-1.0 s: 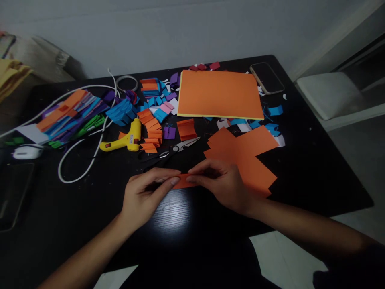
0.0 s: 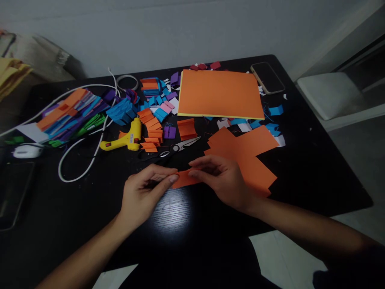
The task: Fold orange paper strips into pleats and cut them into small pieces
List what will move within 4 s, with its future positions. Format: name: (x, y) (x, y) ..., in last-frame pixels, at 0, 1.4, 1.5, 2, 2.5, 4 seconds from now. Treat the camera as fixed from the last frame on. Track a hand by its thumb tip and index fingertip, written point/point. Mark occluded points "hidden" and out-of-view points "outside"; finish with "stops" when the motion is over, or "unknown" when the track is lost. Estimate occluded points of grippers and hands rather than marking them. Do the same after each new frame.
orange paper strip: (185, 178) (178, 181) (178, 181) (183, 190) (180, 187) (182, 186)
left hand: (175, 177)/(176, 173) (173, 172)/(173, 174) (172, 171)/(172, 174) (183, 184)/(182, 187) (182, 182)/(182, 182) (179, 180)/(180, 182)
right hand: (187, 173)/(188, 165) (184, 182)/(184, 171) (184, 183)/(183, 173) (184, 181)/(183, 180) (185, 182)/(180, 174) (184, 181)/(183, 176)

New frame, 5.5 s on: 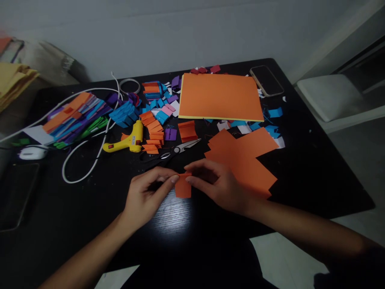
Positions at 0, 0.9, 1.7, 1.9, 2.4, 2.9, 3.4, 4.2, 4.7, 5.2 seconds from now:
orange paper strip: (183, 185) (183, 190) (203, 134) (222, 117) (212, 123) (199, 129) (204, 128) (195, 144) (194, 148) (195, 147)
black-handled scissors: (173, 152) (173, 152) (175, 157) (178, 158) (150, 141) (164, 151) (170, 161) (175, 166) (174, 171) (173, 171)
left hand: (176, 177)/(178, 179) (179, 179)/(180, 182) (162, 166)/(161, 163) (165, 170)/(164, 166) (156, 165)/(157, 160) (168, 173)/(158, 171) (168, 178)/(155, 172) (161, 181)/(159, 170) (161, 180)/(160, 172) (161, 180)/(160, 174)
right hand: (185, 180)/(183, 170) (183, 184)/(183, 180) (213, 139)/(213, 129) (228, 126)/(230, 118) (215, 135)/(220, 123) (207, 142)/(210, 130) (209, 139)/(214, 130) (206, 153)/(208, 143) (206, 159)/(209, 150) (207, 161)/(207, 151)

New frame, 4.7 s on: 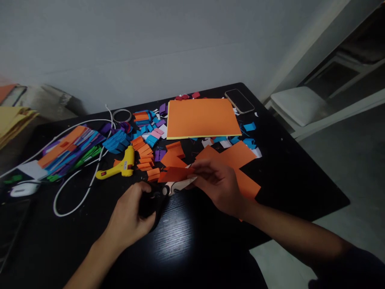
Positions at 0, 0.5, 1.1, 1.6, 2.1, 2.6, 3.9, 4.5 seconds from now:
orange paper strip: (177, 169) (178, 169) (179, 167) (178, 166) (179, 166) (179, 167) (190, 167) (188, 175)
black-handled scissors: (164, 191) (163, 192) (164, 191) (164, 190) (164, 188) (150, 179) (156, 182) (149, 182)
left hand: (153, 201)/(151, 194) (153, 201)/(151, 196) (157, 202)/(152, 199) (158, 202)/(151, 201) (157, 201)/(151, 202) (157, 195)/(142, 206) (159, 200)/(144, 200) (163, 200)/(151, 197)
right hand: (188, 178)/(190, 169) (188, 180)/(189, 170) (188, 178)/(189, 169) (188, 175)/(189, 168) (187, 175)/(190, 167) (187, 175)/(189, 166) (189, 174)/(185, 171) (183, 185)/(181, 170)

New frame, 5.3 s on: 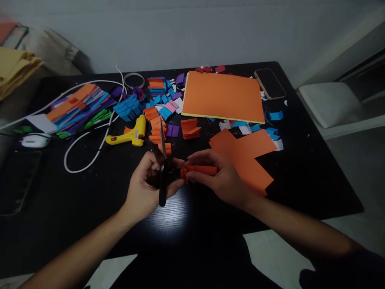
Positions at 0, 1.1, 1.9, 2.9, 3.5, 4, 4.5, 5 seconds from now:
orange paper strip: (196, 171) (192, 176) (185, 176) (204, 133) (200, 145) stops
black-handled scissors: (164, 163) (167, 161) (167, 156) (169, 154) (176, 166) stops
left hand: (184, 180)/(172, 167) (186, 186)/(169, 174) (185, 177)/(166, 166) (170, 170)/(154, 163) (173, 174)/(161, 167) (171, 174)/(161, 168) (175, 176)/(163, 170) (174, 176)/(164, 172)
right hand: (185, 175)/(189, 160) (185, 175)/(187, 167) (185, 186)/(185, 170) (210, 140)/(215, 134) (207, 153)/(216, 144) (208, 152)/(214, 144) stops

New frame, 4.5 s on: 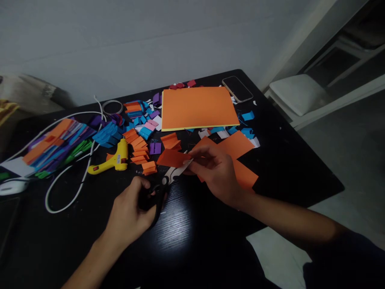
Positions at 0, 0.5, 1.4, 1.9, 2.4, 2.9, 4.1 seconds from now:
orange paper strip: (177, 160) (178, 159) (177, 160) (177, 160) (182, 164) (182, 167) (179, 183)
black-handled scissors: (164, 181) (165, 182) (164, 181) (164, 181) (164, 181) (155, 173) (159, 174)
right hand: (183, 165)/(191, 156) (182, 164)/(190, 156) (183, 163)/(190, 157) (183, 163)/(190, 156) (183, 164)/(190, 157) (181, 168)/(186, 160) (181, 186)/(181, 175)

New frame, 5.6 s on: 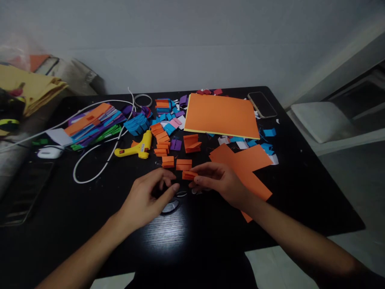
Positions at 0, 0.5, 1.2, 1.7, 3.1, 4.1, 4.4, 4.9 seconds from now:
orange paper strip: (189, 176) (186, 183) (186, 189) (185, 189) (186, 187) (186, 193) (185, 190) (185, 186)
left hand: (176, 186)/(175, 184) (182, 187)/(183, 183) (181, 190)/(182, 189) (173, 192)/(178, 192) (183, 190)/(184, 193) (184, 189)/(183, 196) (183, 187)/(182, 194) (184, 191)/(180, 201)
right hand: (193, 180)/(191, 172) (190, 180)/(185, 183) (189, 190)/(187, 187) (189, 182)/(188, 187) (183, 193)/(185, 192) (189, 184)/(188, 196) (181, 195)/(185, 194) (183, 192)/(186, 191)

